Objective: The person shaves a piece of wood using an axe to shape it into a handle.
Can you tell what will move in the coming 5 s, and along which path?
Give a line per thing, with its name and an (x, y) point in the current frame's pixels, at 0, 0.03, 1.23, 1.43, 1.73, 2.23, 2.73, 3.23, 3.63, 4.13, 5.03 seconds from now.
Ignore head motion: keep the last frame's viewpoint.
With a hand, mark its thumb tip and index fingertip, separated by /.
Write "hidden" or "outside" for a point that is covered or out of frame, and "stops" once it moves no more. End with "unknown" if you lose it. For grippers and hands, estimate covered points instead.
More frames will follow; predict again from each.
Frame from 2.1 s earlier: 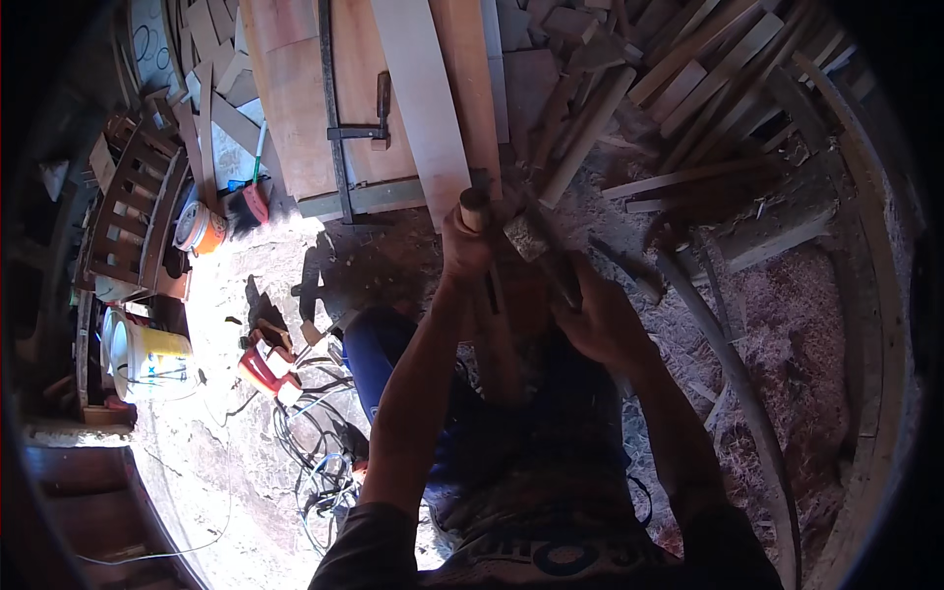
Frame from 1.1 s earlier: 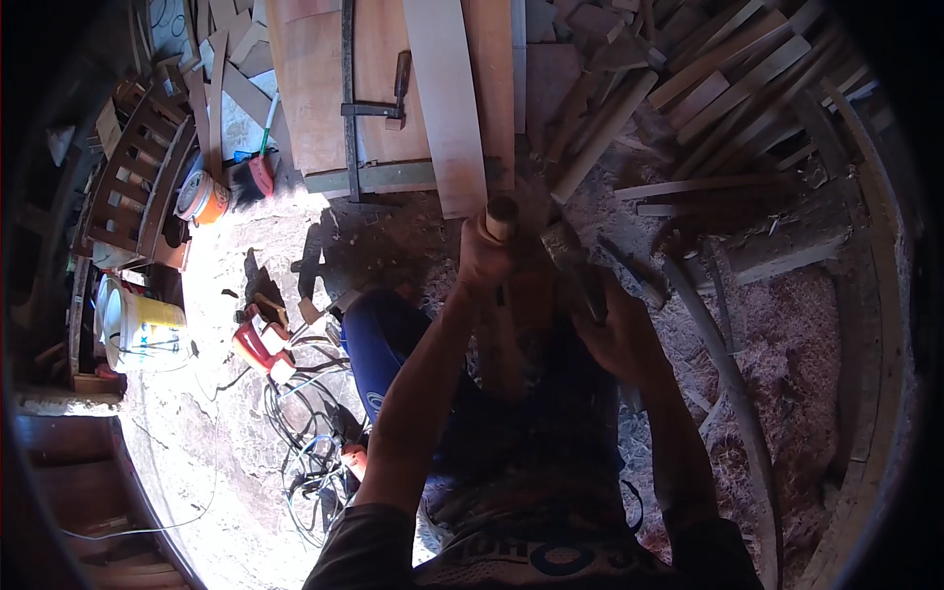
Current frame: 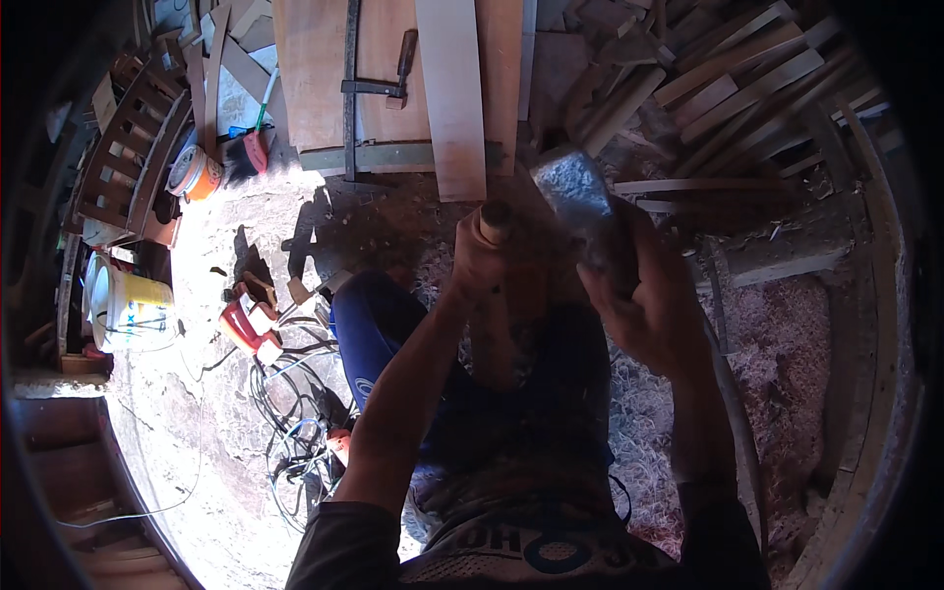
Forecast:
axe with wooden handle: (584, 206) (594, 198) (629, 305) (642, 301) (639, 285) (634, 275) (641, 276) (637, 266) (640, 266) (599, 303) (585, 297)
chisel with smooth round handle: (493, 226) (492, 225) (593, 202) (603, 274) (608, 312) hidden hidden hidden hidden hidden hidden
chisel with mushroomed handle: (628, 262) (628, 262) (628, 262) (628, 262) (628, 262) (628, 275) (628, 290) (621, 280) (558, 211) (459, 181) (484, 243)
left hand: (539, 243)/(523, 218) (537, 244)/(521, 219) (591, 216)/(595, 190) (602, 283)/(607, 277) (605, 310)/(604, 308) (617, 316)/(624, 300) (618, 321)/(628, 287) (636, 331)/(643, 291) (568, 202)/(550, 166) (495, 163)/(484, 170) (514, 248)/(513, 221)
right hand: (588, 272)/(604, 206) (592, 260)/(610, 191) (618, 343)/(634, 322) (636, 332)/(647, 318) (635, 318)/(647, 295) (644, 297)/(650, 273) (640, 300)/(636, 291) (642, 301)/(640, 300) (639, 299)/(630, 311) (583, 348)/(585, 343) (564, 340)/(582, 312)

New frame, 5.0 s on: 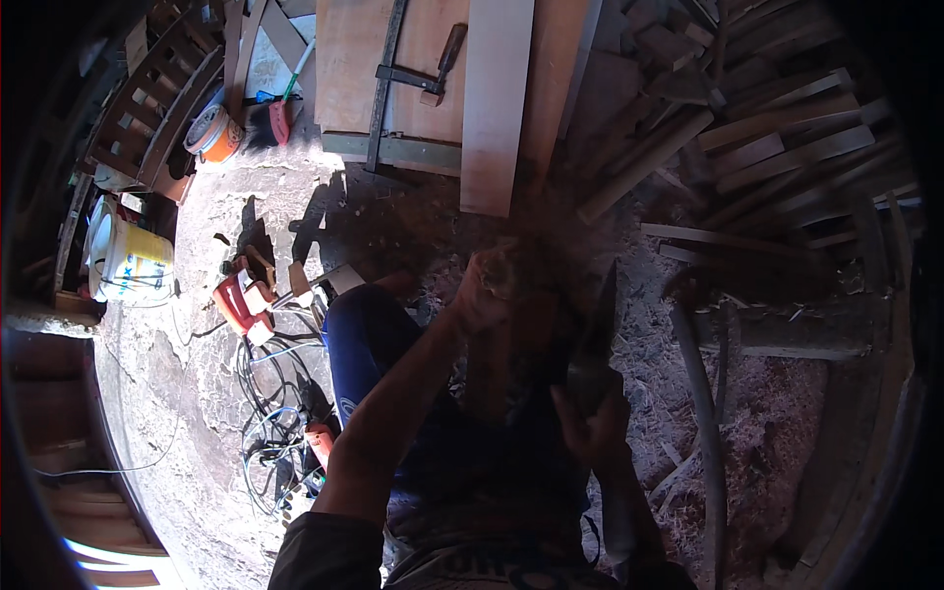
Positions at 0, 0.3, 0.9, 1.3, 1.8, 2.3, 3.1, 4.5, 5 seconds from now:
axe with wooden handle: (593, 354) (521, 251) (534, 239) (525, 241) (550, 103) (529, 170) (548, 88) (534, 185) (524, 193)
chisel with mushroomed handle: (499, 273) (507, 281) (521, 295) (503, 177) (514, 174) (515, 187) (513, 189) (507, 207) (507, 207)
left hand: (530, 289)/(535, 260) (539, 265)/(536, 232) (547, 282)/(542, 263) (540, 189)/(541, 179) (540, 175)/(530, 179) (542, 180)/(530, 190) (534, 188)/(526, 198) (537, 215)/(527, 216) (528, 211)/(518, 212)
right hand: (563, 393)/(587, 369) (550, 321)/(557, 282) (554, 297)/(566, 253) (562, 313)/(565, 261) (565, 164)/(571, 143) (568, 183)/(566, 163) (578, 130)/(583, 111) (567, 209)/(563, 182) (561, 210)/(557, 170)

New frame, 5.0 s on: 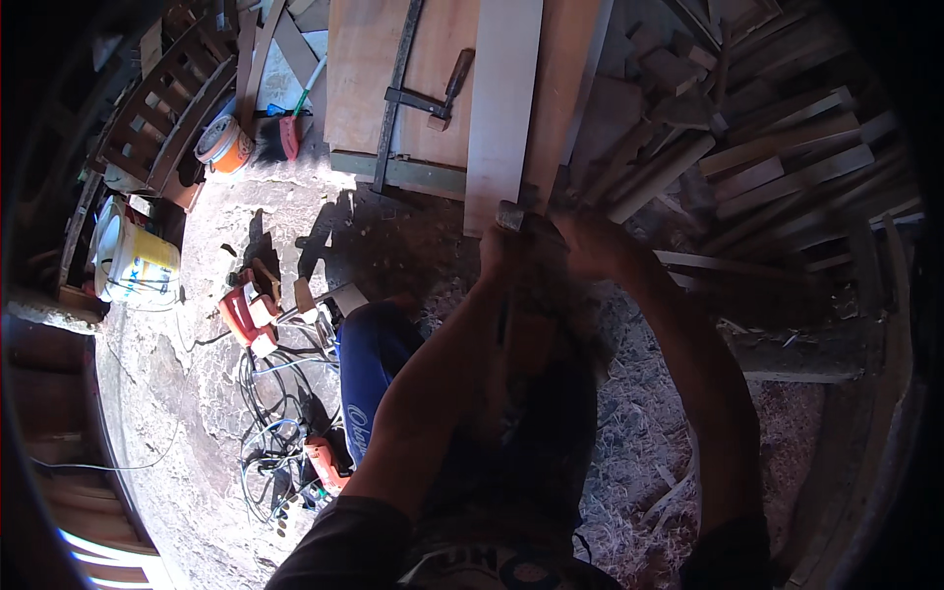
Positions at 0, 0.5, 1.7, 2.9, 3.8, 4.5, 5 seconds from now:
axe with wooden handle: (524, 221) (587, 351) (595, 345) (800, 262) (500, 415) (602, 437) (621, 389)
chisel with mushroomed handle: (507, 233) (523, 307) (480, 291) (495, 302) hidden (486, 407) (508, 223)
left hand: (527, 238)/(518, 238) (544, 337)/(542, 306) (524, 293)/(521, 290) (530, 313)/(534, 299) (508, 408)/(520, 389) (511, 371)/(516, 371) (550, 226)/(538, 228)
right hand: (560, 239)/(556, 199) (577, 386)/(586, 352) (574, 386)/(587, 359) (604, 351)/(654, 268) (487, 435)/(503, 408) (547, 455)/(576, 436) (564, 431)/(589, 413)

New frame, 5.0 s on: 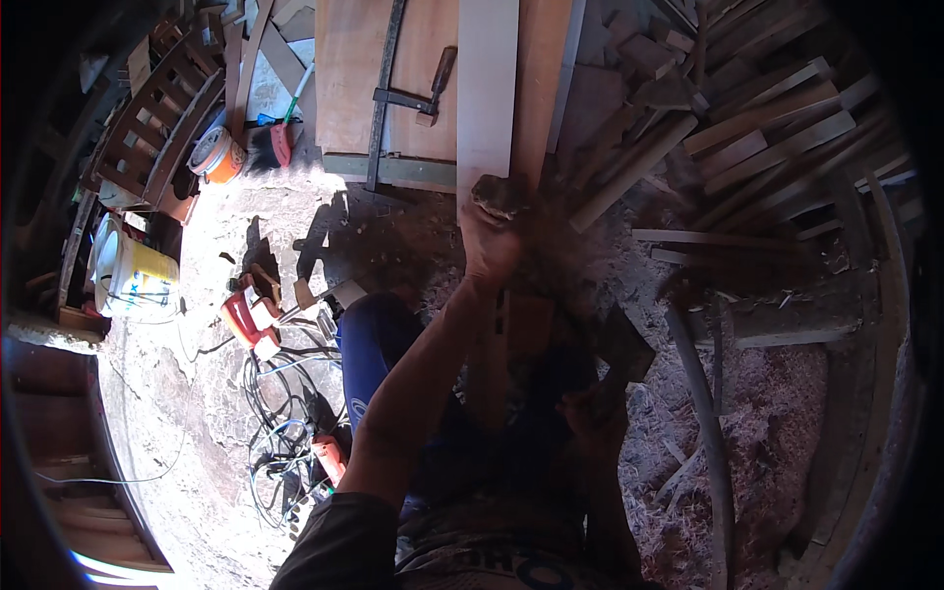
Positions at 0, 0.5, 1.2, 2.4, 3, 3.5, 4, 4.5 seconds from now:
axe with wooden handle: (621, 354) (609, 347) (592, 305) (629, 354) (625, 368) stops
chisel with mushroomed handle: (497, 201) (477, 203) (500, 194) (350, 242) (357, 340) (349, 345) (370, 362) (360, 350)
left hand: (537, 200)/(526, 203) (508, 202)/(501, 208) (514, 199)/(505, 200) (374, 253)/(363, 237) (375, 344)/(363, 337) (374, 349)/(359, 346) (393, 357)/(377, 352) (385, 350)/(367, 342)
right hand: (569, 404)/(592, 386) (561, 401)/(583, 377) (552, 366)/(570, 337) (611, 378)/(630, 371) (509, 407)/(491, 391) (481, 250)/(491, 234) (483, 275)/(496, 277) (497, 281)/(505, 252)

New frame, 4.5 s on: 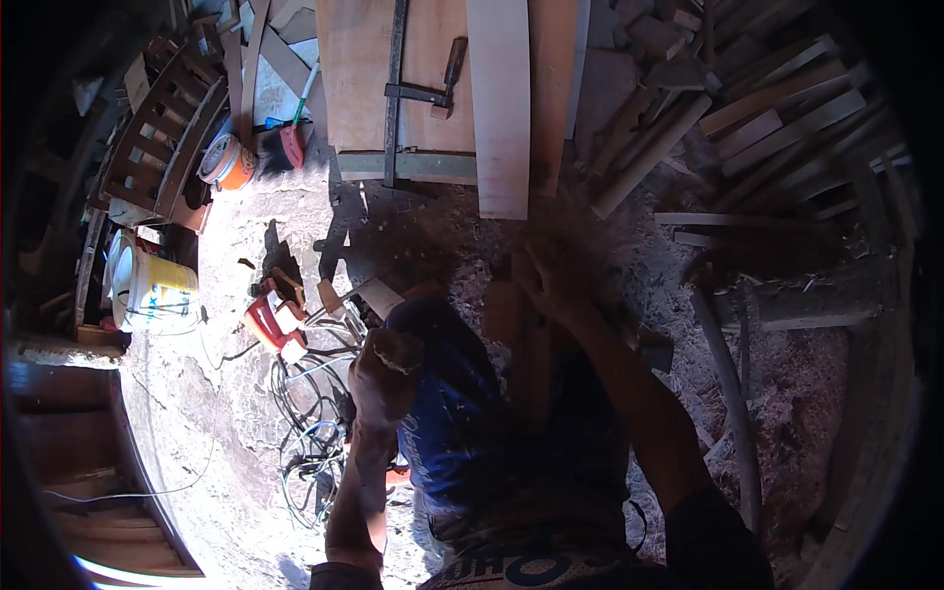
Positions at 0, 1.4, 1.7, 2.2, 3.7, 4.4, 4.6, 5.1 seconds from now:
axe with wooden handle: (655, 351) (655, 351) (666, 357) (653, 360) (618, 375) stops
chisel with mushroomed handle: (394, 351) (373, 343) (435, 328) (511, 288) (517, 285) (516, 282) (526, 281) (523, 276)
left hand: (420, 350)/(401, 343) (406, 329)/(366, 311) (501, 304)/(453, 282) (562, 294)/(549, 271) (563, 284)/(559, 270) stops
right hand: (526, 274)/(533, 245) (581, 339)/(596, 308) (639, 379)/(653, 367) (643, 389)/(652, 375) (612, 391)/(631, 357) (612, 392)/(629, 364) stops

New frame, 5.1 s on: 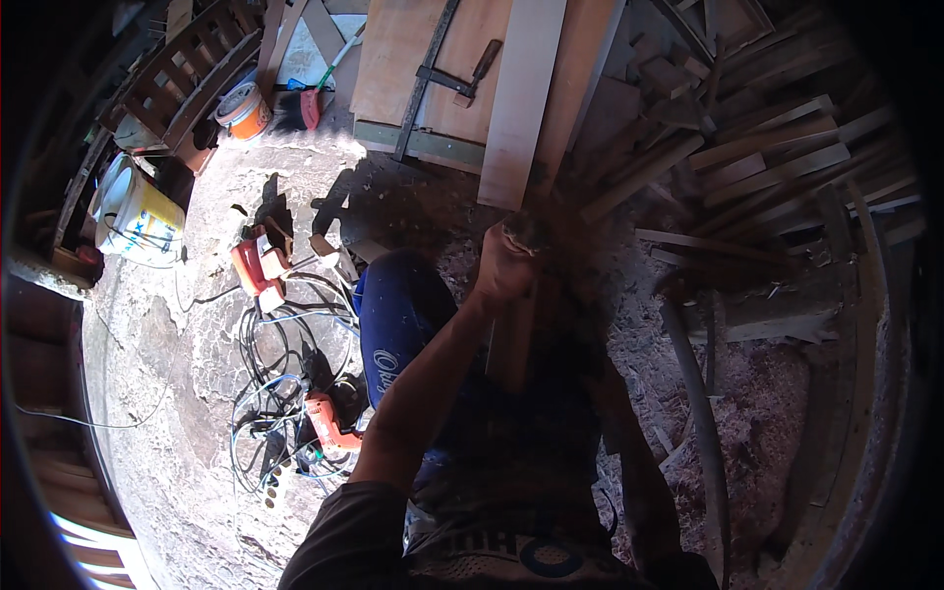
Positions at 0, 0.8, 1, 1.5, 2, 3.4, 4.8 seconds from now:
axe with wooden handle: (587, 360) (604, 327) (616, 304) (601, 292) (574, 207) (591, 362) (590, 361)
chisel with mushroomed handle: (521, 235) (528, 238) (519, 236) (513, 239) (519, 252) (501, 237) (525, 220)
left hand: (558, 240)/(553, 231) (555, 248)/(553, 237) (553, 245)/(552, 235) (549, 247)/(549, 237) (558, 262)/(555, 239) (559, 251)/(555, 238) (558, 230)/(556, 222)
right hand: (582, 377)/(594, 357) (598, 356)/(595, 352) (599, 347)/(601, 330) (593, 351)/(615, 296) (597, 308)/(610, 245) (585, 397)/(602, 373) (586, 389)/(602, 364)

